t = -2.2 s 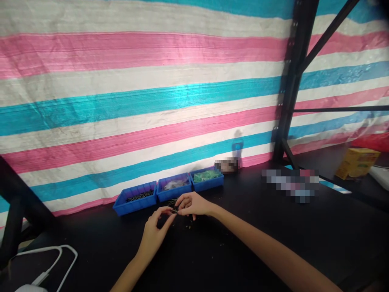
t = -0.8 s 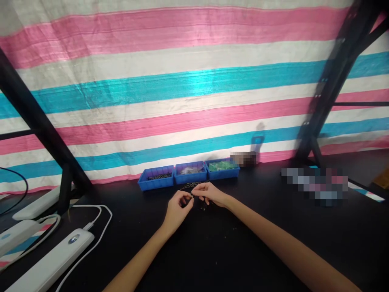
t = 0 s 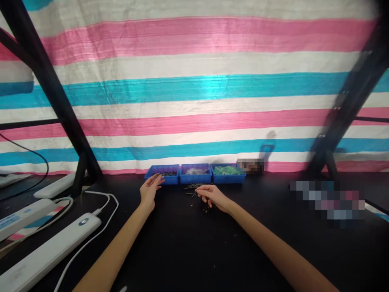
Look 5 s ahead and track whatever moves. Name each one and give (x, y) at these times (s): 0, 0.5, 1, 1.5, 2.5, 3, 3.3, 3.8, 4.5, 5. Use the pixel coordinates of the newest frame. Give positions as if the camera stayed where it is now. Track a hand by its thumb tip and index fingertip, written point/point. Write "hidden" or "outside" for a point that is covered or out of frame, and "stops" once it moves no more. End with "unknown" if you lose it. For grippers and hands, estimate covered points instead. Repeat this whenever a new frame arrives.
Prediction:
thin dark metal pin: hidden hidden hidden hidden (190, 195) (192, 196) (191, 195) (191, 195) (190, 192) (163, 176)
left hand: (162, 176)/(160, 174) (171, 178)/(168, 170) (192, 202)/(194, 192) (191, 201)/(194, 195) (189, 194)/(189, 196) (191, 196)/(191, 197) (190, 196)/(191, 197) (191, 197)/(191, 198) (189, 192)/(188, 192) (164, 178)/(162, 176)
right hand: (198, 192)/(195, 193) (196, 194)/(195, 193) (196, 198)/(197, 188) (196, 197)/(194, 195) (194, 199)/(193, 198) (194, 198)/(192, 198) (193, 199)/(192, 197) (194, 195)/(193, 196) (194, 193)/(194, 194) (194, 199)/(192, 198)

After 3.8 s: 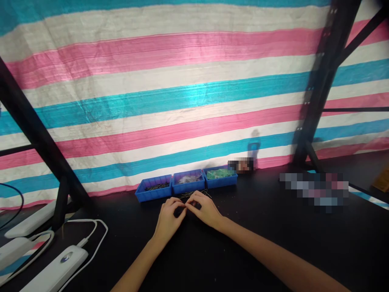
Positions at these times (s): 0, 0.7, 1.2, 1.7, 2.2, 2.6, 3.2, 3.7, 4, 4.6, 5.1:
thin dark metal pin: (185, 205) (184, 203) (155, 189) hidden hidden hidden hidden hidden hidden hidden hidden
thin dark metal pin: hidden hidden (182, 212) (182, 212) (187, 210) (186, 207) (186, 202) (186, 203) (186, 202) (185, 200) (153, 189)
left hand: (185, 208)/(186, 209) (183, 203)/(182, 203) (156, 191)/(154, 189) (165, 192)/(161, 183) (186, 211)/(188, 206) (186, 209)/(187, 211) (185, 203)/(184, 204) (185, 203)/(184, 203) (185, 204)/(185, 204) (184, 203)/(183, 202) (154, 190)/(151, 188)
right hand: (188, 205)/(188, 206) (189, 203)/(188, 204) (189, 209)/(187, 209) (186, 214)/(185, 207) (188, 211)/(189, 212) (188, 207)/(189, 207) (188, 202)/(191, 204) (188, 206)/(187, 205) (189, 202)/(188, 202) stops

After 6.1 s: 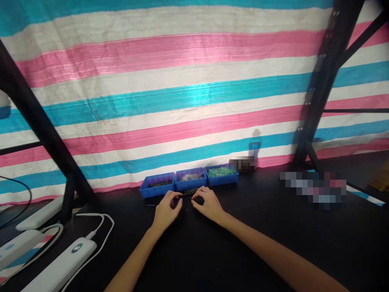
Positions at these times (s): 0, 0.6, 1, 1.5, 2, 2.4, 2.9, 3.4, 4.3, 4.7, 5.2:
thin dark metal pin: (151, 205) (173, 207) (189, 209) (189, 204) (192, 201) (190, 199) (193, 201) (163, 186) hidden hidden hidden
left hand: (181, 199)/(183, 196) (149, 205)/(144, 205) (187, 208)/(185, 210) (189, 204)/(191, 207) (192, 201)/(192, 205) (190, 200)/(190, 199) (193, 205)/(193, 203) (164, 188)/(163, 186) (186, 201)/(189, 198) (188, 201)/(190, 200) (193, 205)/(197, 198)
right hand: (195, 201)/(195, 200) (197, 200)/(195, 200) (197, 201)/(195, 201) (193, 208)/(187, 204) (193, 203)/(192, 204) (195, 203)/(194, 203) (195, 201)/(193, 201) (198, 198)/(197, 199) (198, 202)/(197, 195) (200, 201)/(196, 200) (200, 199)/(197, 196)

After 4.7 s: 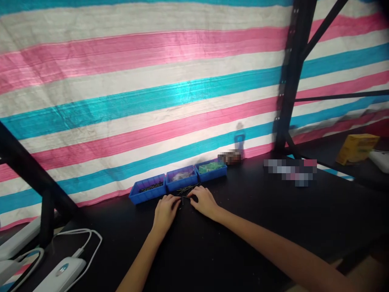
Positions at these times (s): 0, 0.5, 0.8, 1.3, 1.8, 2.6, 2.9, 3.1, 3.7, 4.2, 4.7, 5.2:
thin dark metal pin: hidden hidden hidden (185, 199) (186, 196) (186, 196) (188, 199) (187, 197) (153, 190) hidden hidden hidden
left hand: (180, 201)/(182, 200) (185, 204)/(188, 196) (185, 204)/(189, 201) (183, 203)/(184, 203) (186, 198)/(187, 198) (185, 197)/(185, 197) (190, 201)/(189, 201) (190, 202)/(189, 202) (155, 190)/(155, 188) (158, 189)/(156, 184) (177, 203)/(179, 202) (179, 203)/(184, 200)
right hand: (192, 199)/(188, 198) (192, 197)/(188, 194) (191, 199)/(189, 194) (192, 197)/(186, 197) (187, 203)/(185, 204) (187, 196)/(187, 199) (187, 197)/(187, 198) (187, 196)/(187, 197) (189, 190)/(189, 195) (188, 193)/(188, 194) stops

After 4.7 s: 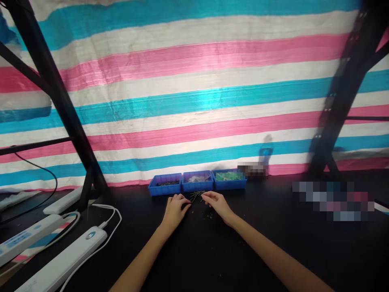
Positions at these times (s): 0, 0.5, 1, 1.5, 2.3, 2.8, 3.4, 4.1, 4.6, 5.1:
thin dark metal pin: (193, 201) (195, 200) (197, 196) (199, 199) (198, 201) (199, 195) (175, 181) hidden hidden hidden
left hand: (191, 204)/(192, 204) (192, 204)/(197, 202) (193, 202)/(199, 193) (196, 201)/(199, 191) (197, 200)/(197, 199) (195, 196)/(194, 195) (176, 186)/(175, 180) (195, 206)/(195, 200) (190, 203)/(194, 198) (192, 203)/(194, 204)
right hand: (202, 196)/(201, 197) (202, 197)/(202, 198) (202, 196)/(201, 196) (201, 198)/(200, 202) (199, 206)/(196, 206) (203, 196)/(200, 200) (204, 194)/(202, 199) (209, 189)/(204, 197) (210, 190)/(205, 196) (208, 192)/(204, 198)

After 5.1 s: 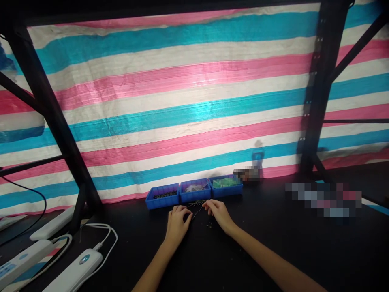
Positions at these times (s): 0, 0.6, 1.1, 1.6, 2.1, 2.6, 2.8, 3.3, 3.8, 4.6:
thin dark metal pin: (194, 214) (200, 215) (200, 215) (198, 211) (200, 212) (199, 211) (199, 211) (198, 211) (194, 204) hidden
left hand: (191, 214)/(193, 215) (198, 219)/(202, 218) (198, 217)/(200, 219) (197, 216)/(199, 217) (199, 217)/(201, 217) (198, 215)/(199, 217) (197, 215)/(198, 216) (196, 215)/(198, 216) (189, 205)/(189, 204) (187, 202)/(186, 193)
right hand: (207, 201)/(202, 207) (204, 218)/(199, 216) (204, 217)/(200, 216) (207, 207)/(200, 207) (204, 209)/(199, 207) (201, 209)/(199, 209) (201, 209)/(199, 209) (200, 209)/(198, 210) (202, 206)/(199, 209) (203, 211)/(198, 212)

